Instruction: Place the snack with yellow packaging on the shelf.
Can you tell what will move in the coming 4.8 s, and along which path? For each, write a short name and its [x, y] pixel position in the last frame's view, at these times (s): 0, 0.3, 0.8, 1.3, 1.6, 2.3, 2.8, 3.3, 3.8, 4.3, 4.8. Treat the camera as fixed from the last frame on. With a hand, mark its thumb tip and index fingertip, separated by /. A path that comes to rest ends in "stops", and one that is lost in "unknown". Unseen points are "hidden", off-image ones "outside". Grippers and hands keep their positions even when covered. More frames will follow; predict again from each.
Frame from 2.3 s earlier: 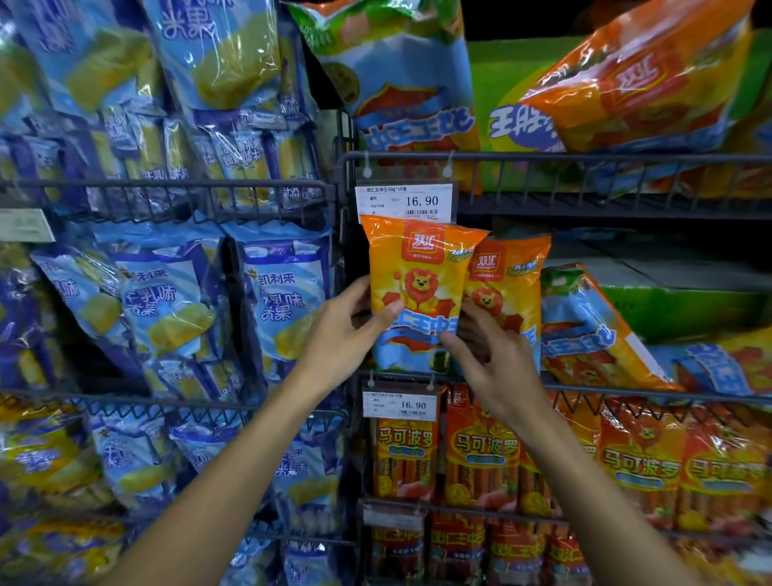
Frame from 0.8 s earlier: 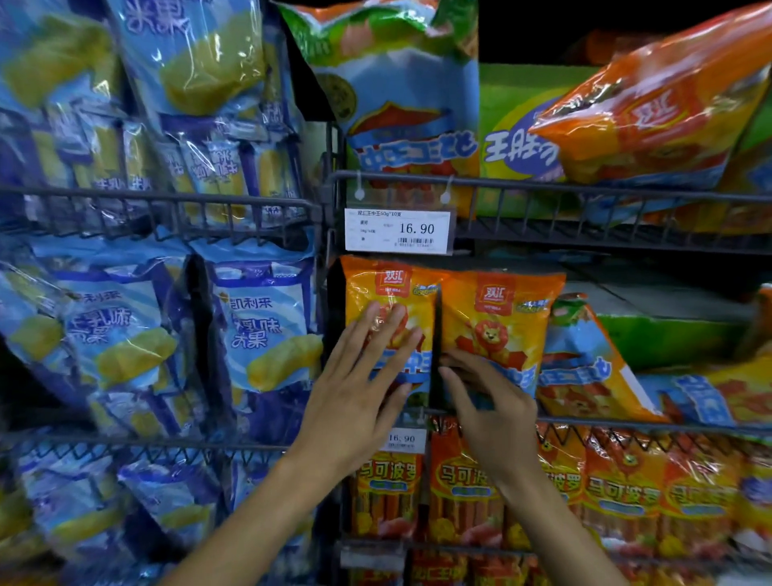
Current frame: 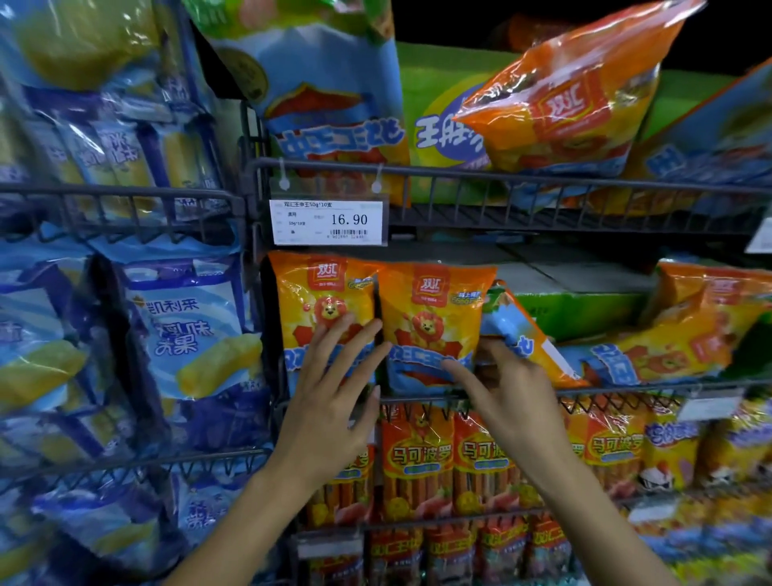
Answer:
yellow lion sausage bag: [431, 329] [440, 324] [419, 331] [427, 315] [422, 327] [416, 315] stops
yellow lion sausage bag: [527, 341] [527, 341] [527, 341] [527, 341] [527, 341] [527, 341] [555, 315] [544, 327] [525, 387] [560, 392] [581, 379]
left hand: [380, 382]/[387, 337] [377, 378]/[375, 324] [390, 376]/[385, 320] [397, 352]/[395, 294] [391, 372]/[390, 317] [446, 380]/[448, 323] [450, 368]/[448, 313] [490, 364]/[435, 276] [488, 409]/[478, 383] [542, 430]/[487, 388] [549, 415]/[540, 362]
right hand: [447, 363]/[472, 366] [466, 350]/[476, 364] [450, 360]/[464, 367] [461, 354]/[469, 373] [453, 369]/[462, 379] [537, 353]/[559, 310] [566, 346]/[590, 305] [582, 361]/[595, 292] [559, 373]/[580, 304] [581, 404]/[578, 388] [598, 384]/[593, 360]

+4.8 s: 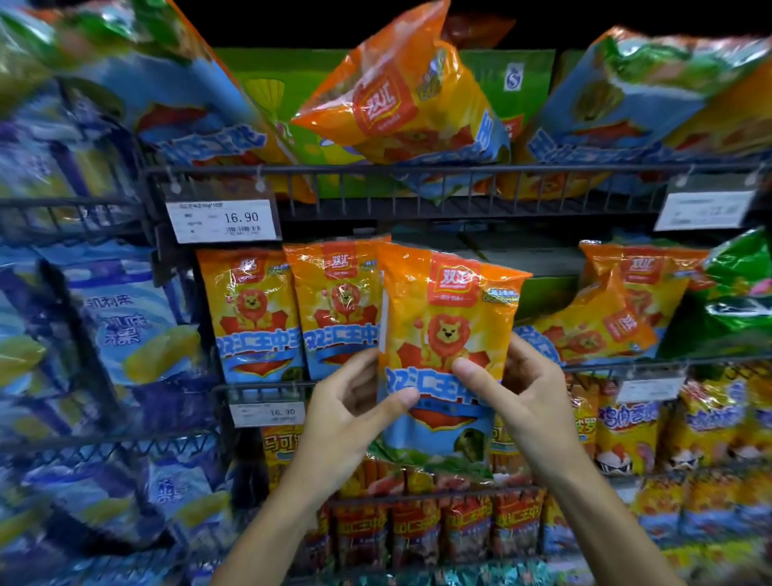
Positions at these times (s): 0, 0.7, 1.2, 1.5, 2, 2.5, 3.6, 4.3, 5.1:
yellow lion sausage bag: [444, 356] [456, 283] [440, 303] [443, 305] [432, 309] stops
yellow lion sausage bag: [591, 326] [591, 326] [591, 326] [591, 326] [591, 326] [591, 326] [584, 321] [566, 300] [536, 296]
left hand: [416, 391]/[402, 342] [425, 313]/[427, 286] [426, 335]/[413, 296] [423, 335]/[402, 290] [381, 346]/[377, 296] [413, 372]/[418, 321] [558, 349]/[548, 304] [582, 326]/[546, 271] [484, 355]/[482, 311]
right hand: [456, 360]/[455, 339] [470, 296]/[472, 258] [455, 311]/[451, 291] [461, 309]/[455, 295] [448, 304]/[461, 322] [451, 352]/[460, 303] [603, 357]/[609, 342] [568, 329]/[567, 302] [553, 309]/[543, 307]

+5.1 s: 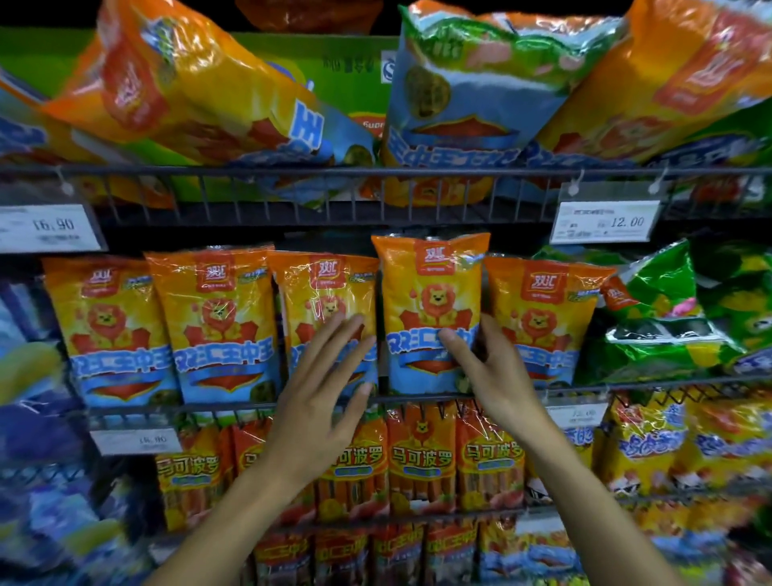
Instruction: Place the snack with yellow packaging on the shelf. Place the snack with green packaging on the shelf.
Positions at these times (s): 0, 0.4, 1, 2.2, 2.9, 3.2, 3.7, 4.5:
yellow lion sausage bag: [542, 320] [542, 320] [542, 320] [552, 315] [518, 318] stops
green corn sausage bag: [661, 347] [661, 347] [661, 347] [661, 347] [661, 347] [661, 347] [661, 347] [611, 352]
left hand: [371, 380]/[372, 330] [368, 377]/[363, 320] [398, 394]/[402, 338] [543, 328]/[506, 288] [498, 370]/[505, 319] [492, 382]/[488, 328] [546, 420]/[568, 371] [641, 394]/[571, 352]
right hand: [446, 329]/[449, 325] [436, 328]/[435, 343] [463, 363]/[466, 346] [594, 333]/[599, 314] [523, 373]/[544, 322] [500, 383]/[513, 331] [633, 457]/[624, 411] [667, 385]/[703, 323]

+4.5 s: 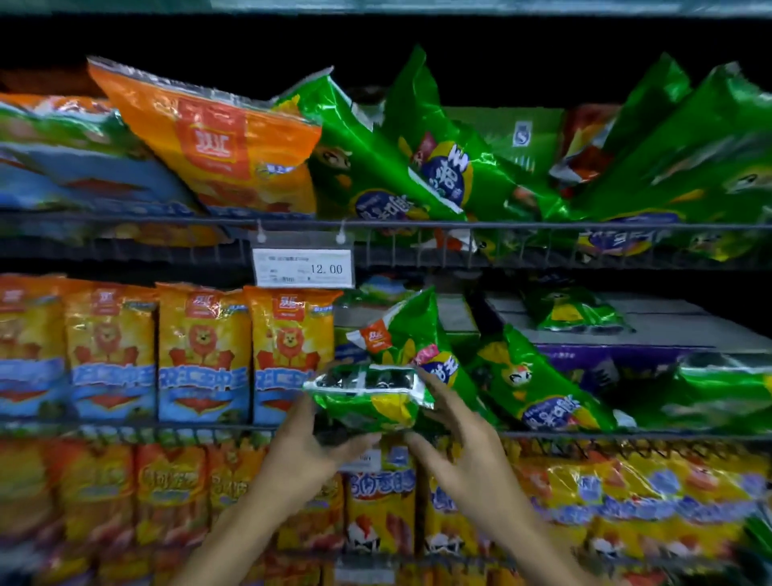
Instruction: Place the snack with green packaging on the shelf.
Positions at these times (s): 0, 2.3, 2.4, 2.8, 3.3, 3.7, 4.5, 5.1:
green corn sausage bag: [368, 396] hidden [381, 532] [345, 539] [357, 504] [297, 419] [303, 375] [378, 349]
green corn sausage bag: [416, 342] [416, 342] [416, 342] [416, 342] [416, 342] [416, 342] [451, 364] [456, 365]

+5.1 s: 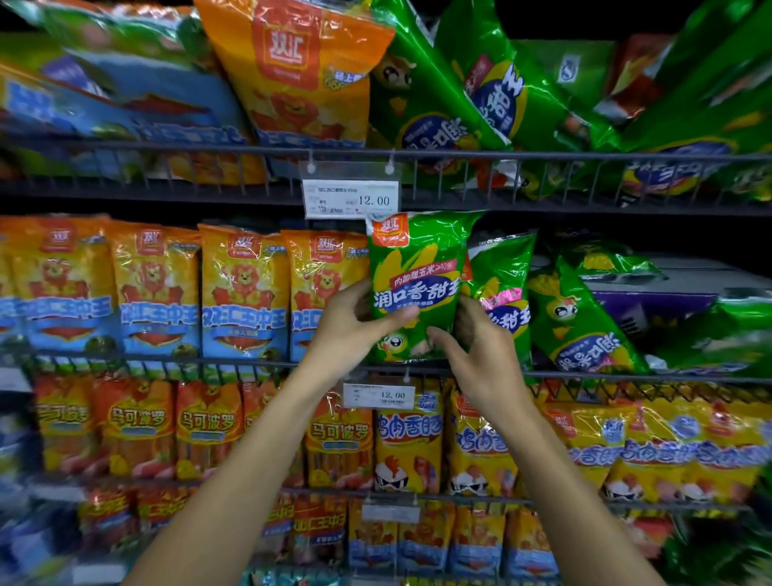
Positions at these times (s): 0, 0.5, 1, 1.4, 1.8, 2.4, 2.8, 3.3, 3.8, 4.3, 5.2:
green corn sausage bag: [417, 288] [410, 308] [412, 303] stops
green corn sausage bag: [501, 300] [501, 300] [501, 300] [501, 300] [502, 298] [491, 304] [513, 298] [539, 283] [537, 279] [521, 287] [509, 297]
left hand: [415, 312]/[403, 284] [390, 310]/[351, 245] [385, 303]/[379, 259] [428, 322]/[429, 271] [434, 330]/[436, 275] [460, 341]/[444, 312] [491, 335]/[472, 301] [533, 308]/[497, 276] [527, 276]/[490, 252] [458, 340]/[462, 300] [451, 341]/[446, 291]
right hand: [431, 332]/[436, 305] [429, 345]/[441, 343] [428, 335]/[441, 351] [438, 326]/[456, 295] [435, 335]/[454, 301] [510, 359]/[530, 322] [507, 347]/[512, 318] [542, 317]/[563, 288] [555, 302]/[547, 277] [536, 309]/[528, 305] [518, 322]/[511, 344]

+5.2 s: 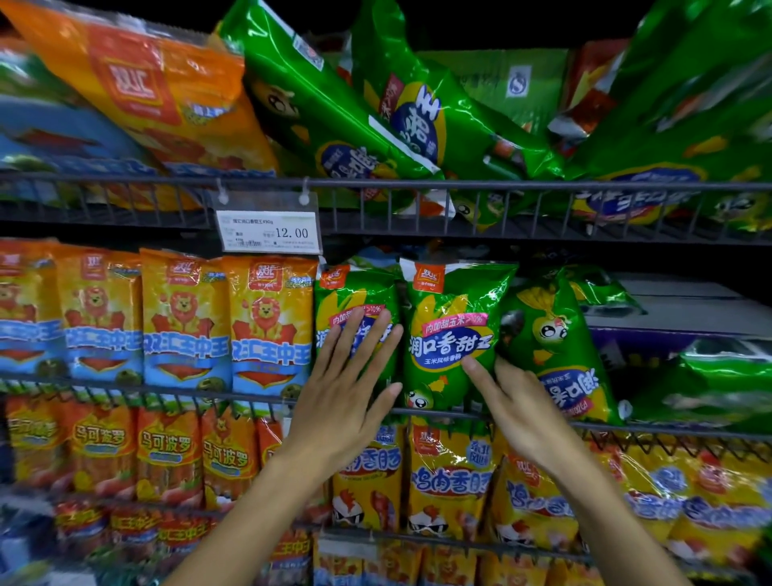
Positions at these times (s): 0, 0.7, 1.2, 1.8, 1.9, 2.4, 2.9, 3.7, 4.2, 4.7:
green corn sausage bag: [558, 350] [558, 350] [548, 350] [540, 344] [545, 343] [571, 334] [506, 455] outside [517, 516] [535, 434]
left hand: [396, 378]/[392, 324] [455, 359]/[455, 303] [490, 388]/[493, 330] [449, 394]/[467, 347] [444, 393]/[465, 345] [511, 437]/[483, 346] [485, 570]/[469, 470] outside/[483, 530] [544, 561]/[512, 484] [564, 449]/[552, 403]
right hand: [465, 362]/[463, 382] [506, 365]/[500, 341] [560, 382]/[609, 329] [567, 377]/[599, 345] [576, 375]/[611, 347] [634, 383]/[659, 338] [630, 535]/[727, 466] outside [538, 563]/[525, 513] [565, 484]/[565, 425]

